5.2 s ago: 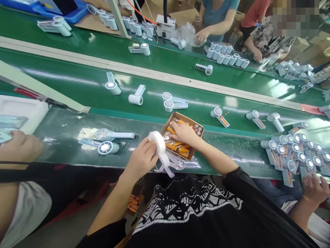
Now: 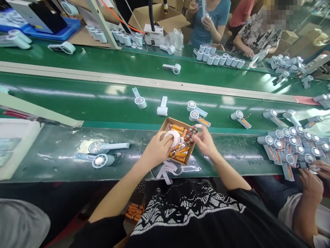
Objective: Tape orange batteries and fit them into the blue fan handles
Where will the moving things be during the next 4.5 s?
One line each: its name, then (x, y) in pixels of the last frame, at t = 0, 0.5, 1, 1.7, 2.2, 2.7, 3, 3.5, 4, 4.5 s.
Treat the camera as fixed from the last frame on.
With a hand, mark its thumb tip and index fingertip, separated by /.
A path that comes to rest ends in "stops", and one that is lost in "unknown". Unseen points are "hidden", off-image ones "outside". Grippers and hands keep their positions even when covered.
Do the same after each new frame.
white tape roll: (172, 139) (153, 145) (142, 147) (160, 150) (165, 150) (170, 143) (174, 144) stops
blue handheld fan: (195, 108) (195, 108) (195, 108) (195, 108) (195, 108) (195, 108) (195, 108) (221, 110) (211, 104) (213, 103)
orange battery: hidden hidden hidden (171, 133) (168, 143) (183, 133) (240, 111) (249, 133) (235, 101) (217, 105)
left hand: (173, 145)/(174, 142) (146, 154)/(156, 146) (139, 157)/(147, 150) (155, 159)/(163, 151) (156, 157)/(166, 152) (172, 150)/(176, 143) (178, 153)/(179, 150) (209, 112)/(212, 114) (202, 107)/(201, 108) (208, 102)/(207, 104)
right hand: (190, 135)/(190, 126) (163, 165)/(162, 154) (163, 183)/(174, 182) (174, 136)/(175, 125) (173, 144)/(172, 140) (180, 135)/(188, 123) (234, 113)/(243, 106) (241, 136)/(244, 133) (224, 106)/(224, 103) (211, 109)/(210, 108)

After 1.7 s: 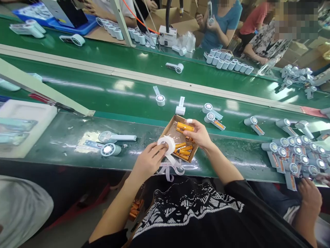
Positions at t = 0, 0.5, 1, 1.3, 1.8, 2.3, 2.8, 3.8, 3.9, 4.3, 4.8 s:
white tape roll: (167, 145) (170, 147) (177, 140) (179, 142) (181, 143) (181, 143) (181, 143) (173, 136) (165, 138) (163, 142) (156, 142)
blue handheld fan: (211, 110) (211, 110) (211, 110) (211, 110) (229, 114) (219, 107) (220, 106) (223, 106) stops
orange battery: (185, 127) (180, 137) (195, 129) (250, 114) (255, 138) (244, 105) (225, 109) (228, 111) stops
left hand: (161, 153)/(170, 147) (163, 152)/(172, 148) (179, 147)/(183, 141) (182, 151)/(183, 148) (216, 115)/(218, 117) (208, 110)/(207, 110) (215, 105)/(214, 107) (170, 144)/(176, 140) (164, 145)/(170, 140) (158, 151)/(168, 143) (153, 151)/(162, 144)
right hand: (182, 133)/(183, 123) (179, 141)/(179, 138) (188, 133)/(196, 122) (242, 117)/(252, 111) (246, 141)/(250, 138) (232, 110)/(231, 107) (218, 112)/(216, 111) (181, 157)/(180, 159) (177, 170)/(182, 175) (178, 129)/(178, 130) (170, 134)/(169, 133)

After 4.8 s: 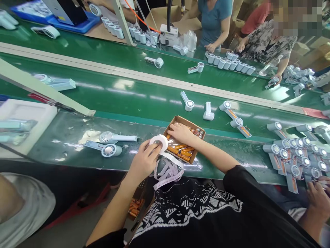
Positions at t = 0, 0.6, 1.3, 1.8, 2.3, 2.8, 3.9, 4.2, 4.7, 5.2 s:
white tape roll: (158, 143) (162, 147) (178, 138) (180, 135) stops
blue handheld fan: (208, 113) (208, 113) (208, 113) (208, 113) (241, 120) (239, 124) (241, 126) (239, 126) (235, 119) (227, 117)
orange battery: hidden (175, 135) (199, 133) (249, 128) (265, 133) (253, 127) (242, 129) (240, 127) (236, 124) (229, 120)
left hand: (155, 152)/(164, 145) (157, 155)/(167, 149) (185, 143)/(183, 138) (212, 129)/(213, 121) (221, 126)/(222, 122) (220, 128)/(221, 127) (231, 125)/(230, 126) (234, 120)/(233, 119) (218, 118)/(220, 112) (217, 117)/(220, 119)
right hand: (171, 134)/(171, 134) (175, 140)/(174, 136) (191, 131)/(193, 129) (240, 130)/(241, 128) (250, 135)/(249, 134) (239, 130)/(242, 125) (238, 132)/(235, 131) (232, 130)/(232, 129) (231, 125)/(230, 124) (222, 124)/(221, 122)

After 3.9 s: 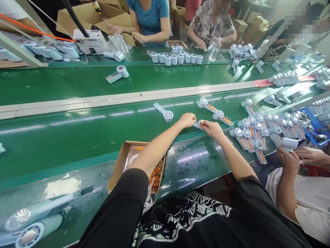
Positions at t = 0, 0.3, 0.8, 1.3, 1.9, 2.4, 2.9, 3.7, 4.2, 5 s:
white tape roll: (134, 159) (134, 159) (134, 159) (134, 160) (134, 162) (118, 173) (104, 191) (129, 174) (141, 164) (133, 167)
blue handheld fan: (196, 125) (196, 123) (192, 116) (182, 119) (182, 117) (202, 114) stops
blue handheld fan: (165, 113) (165, 113) (165, 113) (165, 113) (165, 113) (165, 113) (165, 113) (165, 113) (165, 113) (184, 111)
orange battery: (202, 125) (199, 123) (195, 121) (185, 121) (188, 124) (207, 119) stops
orange battery: hidden hidden hidden hidden hidden hidden hidden (125, 175) (172, 125) (215, 135)
left hand: (194, 121)/(195, 122) (195, 115)/(195, 113) (175, 122)/(175, 115) (179, 117)/(183, 119) (140, 161)/(142, 159) (119, 181)/(129, 175) (114, 195)/(115, 192) (126, 180)/(135, 173) (147, 167)/(146, 163) (183, 115)/(182, 115)
right hand: (203, 126)/(201, 126) (197, 126)/(198, 124) (194, 122)/(193, 120) (185, 124)/(185, 122) (188, 121)/(188, 120) (132, 197)/(144, 196) (140, 149)/(142, 148) (134, 167)/(138, 165) (173, 124)/(177, 119) (214, 135)/(219, 132)

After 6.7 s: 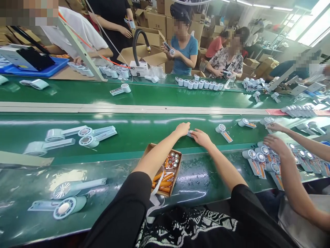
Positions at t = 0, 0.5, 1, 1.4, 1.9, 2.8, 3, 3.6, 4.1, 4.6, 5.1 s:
white tape roll: (149, 168) (149, 168) (143, 169) (129, 182) (140, 183) (152, 172) (164, 176) (150, 162) (150, 162) (150, 162) (153, 159)
blue handheld fan: (190, 133) (186, 131) (205, 133) stops
blue handheld fan: (95, 139) (95, 139) (95, 139) (95, 139) (95, 139) (95, 139) (95, 139) (123, 138) (158, 130) (161, 131) (159, 131)
orange battery: (197, 133) (202, 134) (211, 136) stops
orange battery: hidden hidden hidden hidden (141, 176) (148, 170) (170, 146) (193, 146) (175, 126) (166, 130) (165, 134)
left hand: (191, 130)/(189, 128) (153, 169)/(152, 168) (139, 178)/(145, 173) (129, 192)/(134, 183) (134, 192)/(144, 185) (156, 178)/(156, 173) (163, 182)/(164, 180) (127, 139)/(131, 139) (157, 133)/(158, 135) (160, 129)/(161, 129) (159, 159)/(157, 158)
right hand: (191, 136)/(188, 133) (190, 133)/(189, 133) (151, 206)/(162, 211) (160, 174)/(158, 174) (156, 165)/(151, 159) (157, 167)/(162, 156) (176, 142)/(180, 135) (195, 146)/(200, 139) (174, 130)/(176, 125) (168, 132)/(166, 131) (168, 133)/(165, 132)

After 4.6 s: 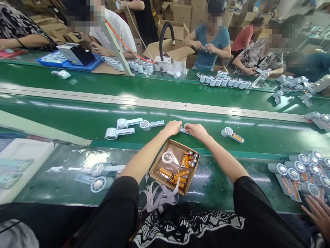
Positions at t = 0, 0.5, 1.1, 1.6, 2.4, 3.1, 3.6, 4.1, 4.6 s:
white tape roll: (168, 157) (170, 155) (167, 161) (150, 175) (166, 162) (182, 160) stops
blue handheld fan: (182, 130) (179, 129) (200, 132) stops
blue handheld fan: (150, 125) (150, 125) (150, 125) (150, 125) (150, 125) (150, 125) (173, 126) (178, 132) (181, 132)
orange battery: (187, 129) (194, 131) (207, 134) stops
orange battery: hidden hidden hidden hidden (177, 161) (221, 135) (212, 140) (188, 125) (187, 131)
left hand: (179, 127)/(180, 127) (177, 157)/(175, 155) (167, 172)/(168, 166) (150, 185)/(149, 184) (175, 174)/(172, 163) (184, 168)/(183, 164) (173, 129)/(173, 129) (175, 132)/(176, 133) (180, 129)/(180, 130)
right hand: (187, 130)/(185, 129) (186, 131)/(184, 130) (173, 184)/(173, 180) (164, 174)/(164, 168) (172, 170)/(171, 162) (217, 137)/(217, 133) (209, 142)/(218, 136) (184, 128)/(186, 124) (187, 133)/(188, 132)

